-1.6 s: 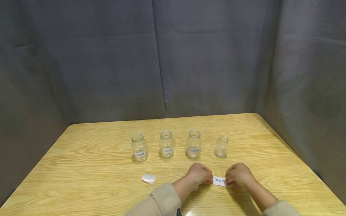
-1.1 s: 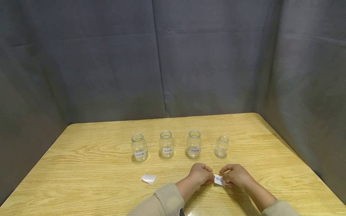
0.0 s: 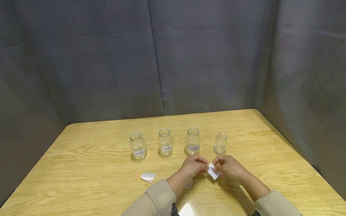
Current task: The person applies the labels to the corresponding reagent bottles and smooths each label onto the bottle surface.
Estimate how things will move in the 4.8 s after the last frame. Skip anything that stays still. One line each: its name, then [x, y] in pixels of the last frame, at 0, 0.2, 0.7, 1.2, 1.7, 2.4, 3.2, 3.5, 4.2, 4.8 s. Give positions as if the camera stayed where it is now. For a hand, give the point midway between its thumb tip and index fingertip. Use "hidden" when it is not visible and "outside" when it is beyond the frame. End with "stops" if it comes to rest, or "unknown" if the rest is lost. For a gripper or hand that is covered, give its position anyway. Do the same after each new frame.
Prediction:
white printed label: [214, 172] [213, 167] [211, 166] [211, 166] [211, 167] [210, 168] [209, 163] [204, 164] [204, 164] [207, 166]
right hand: [211, 164] [211, 159] [212, 158] [210, 157] [211, 159] [209, 160] [210, 156] [212, 156] [204, 162] [206, 161]

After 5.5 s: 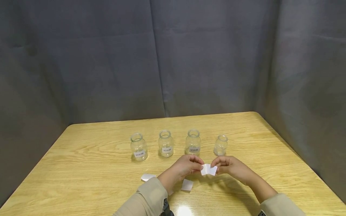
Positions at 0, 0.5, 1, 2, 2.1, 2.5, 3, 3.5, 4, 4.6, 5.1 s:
white printed label: [212, 170] [218, 166] [222, 164] [219, 163] [219, 163] [220, 160] [222, 156] [223, 153] stops
white label backing paper: [205, 170] [209, 171] [208, 177] [208, 183] stops
left hand: [203, 162] [205, 165] [207, 169] [213, 160] [212, 160] [213, 157] [215, 154] [216, 151] [215, 149] stops
right hand: [212, 165] [215, 161] [219, 160] [219, 157] [220, 158] [222, 156] [224, 153] [224, 151] [224, 148] stops

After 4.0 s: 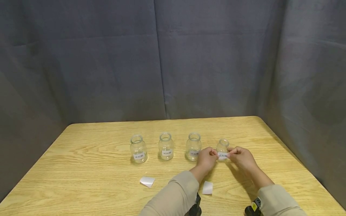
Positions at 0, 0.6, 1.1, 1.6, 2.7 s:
left hand: [216, 153] [217, 153] [218, 151] [218, 153] [175, 160]

